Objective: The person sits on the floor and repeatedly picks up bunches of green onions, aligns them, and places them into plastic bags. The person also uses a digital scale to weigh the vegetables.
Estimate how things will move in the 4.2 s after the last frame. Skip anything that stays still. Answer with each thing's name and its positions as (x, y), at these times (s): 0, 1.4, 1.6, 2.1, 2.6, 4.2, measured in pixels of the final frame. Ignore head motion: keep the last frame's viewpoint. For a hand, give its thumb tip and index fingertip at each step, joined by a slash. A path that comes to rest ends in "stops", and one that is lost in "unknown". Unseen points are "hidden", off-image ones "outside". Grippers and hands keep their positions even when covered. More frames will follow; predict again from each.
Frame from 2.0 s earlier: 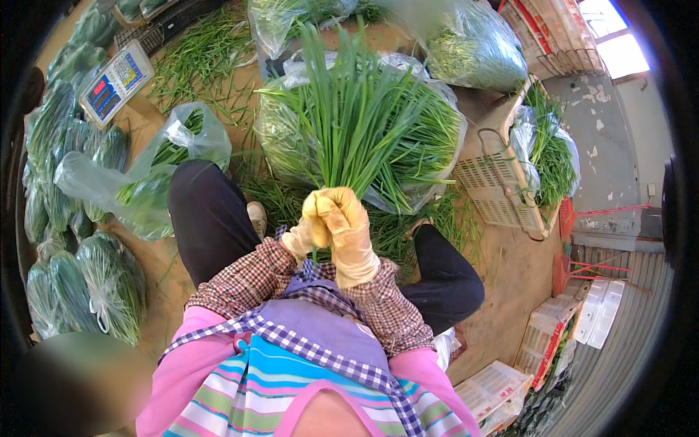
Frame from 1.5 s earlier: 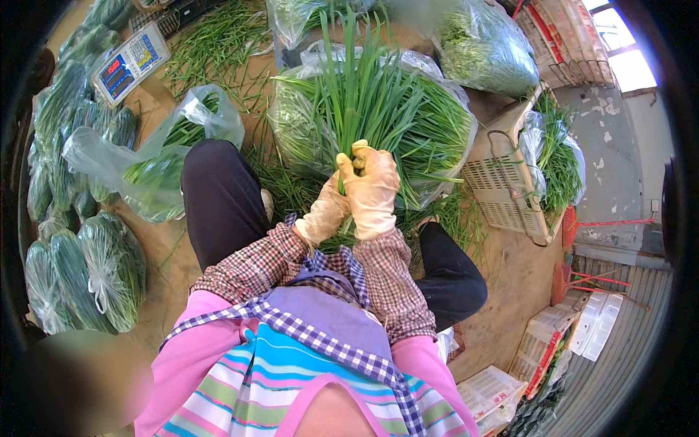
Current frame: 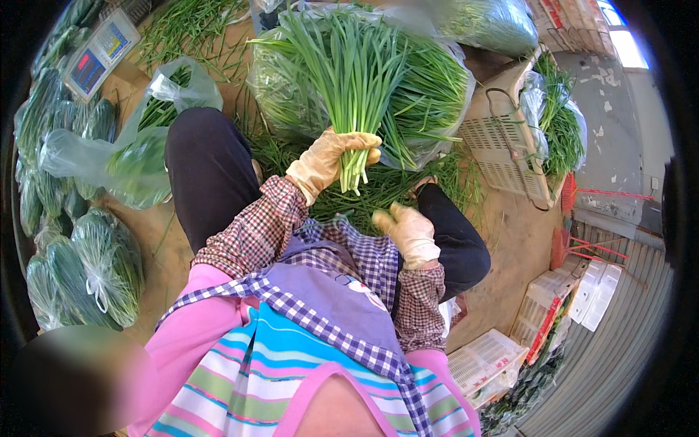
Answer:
thick bunch of green onions: (353, 98) (347, 109) (346, 108) (374, 87) (484, 85) hidden
translucent plastic bag with green onions: (142, 142) (142, 142) (142, 142) (142, 142) (142, 142) (167, 110)
left hand: (360, 141)/(370, 137) (333, 134)/(378, 121) (335, 137)/(379, 121) (359, 164)/(379, 161) (358, 85)/(437, 18) (85, 147)/(88, 146)
right hand: (379, 221)/(385, 197) (376, 166)/(360, 185) (371, 164)/(370, 181) (351, 209)/(356, 206) (223, 98)/(253, 48) (453, 93)/(459, 92)

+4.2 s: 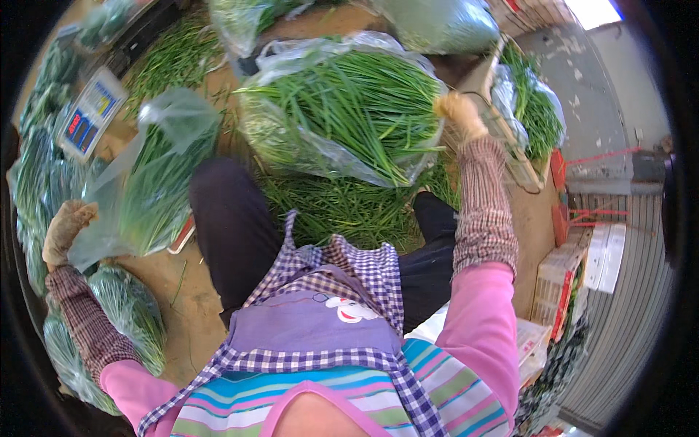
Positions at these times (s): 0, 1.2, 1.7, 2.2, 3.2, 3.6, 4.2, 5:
thin bunch of green onions: hidden (408, 118) (434, 133) (401, 125) (318, 142) (315, 147) (308, 142) (317, 135)
translucent plastic bag with green onions: (153, 180) (130, 202) stops
left hand: (82, 226)/(84, 224) (301, 153)/(310, 164) (322, 103)/(322, 104) (394, 180)/(400, 114) (343, 189)/(358, 143) (343, 182)/(355, 140) (342, 168)/(339, 139) (348, 167)/(344, 141)
right hand: (402, 101)/(408, 99) (412, 189)/(384, 190) (438, 203)/(411, 204) (399, 167)/(369, 157) (389, 170)/(373, 171) (346, 204)/(349, 210) (347, 206)/(360, 209) (383, 205)/(386, 210)

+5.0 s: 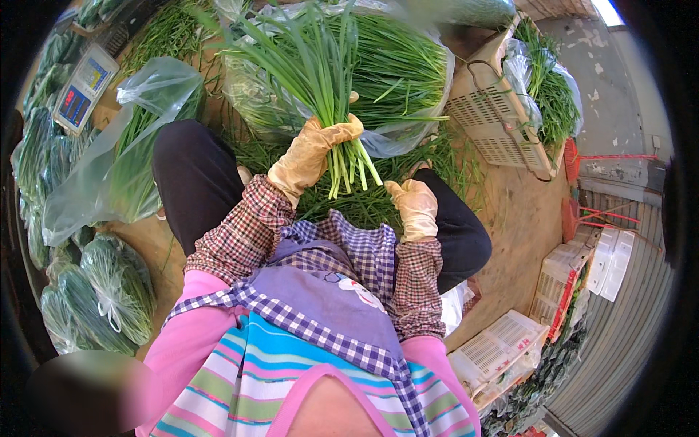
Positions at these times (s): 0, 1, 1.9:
thin bunch of green onions: (323, 90) (308, 103) (276, 87)
left hand: (354, 129)/(354, 100) (347, 140)/(352, 102) (315, 99)/(325, 86)
right hand: (395, 179)/(399, 186) (380, 156)/(389, 152) (436, 124)/(443, 105)

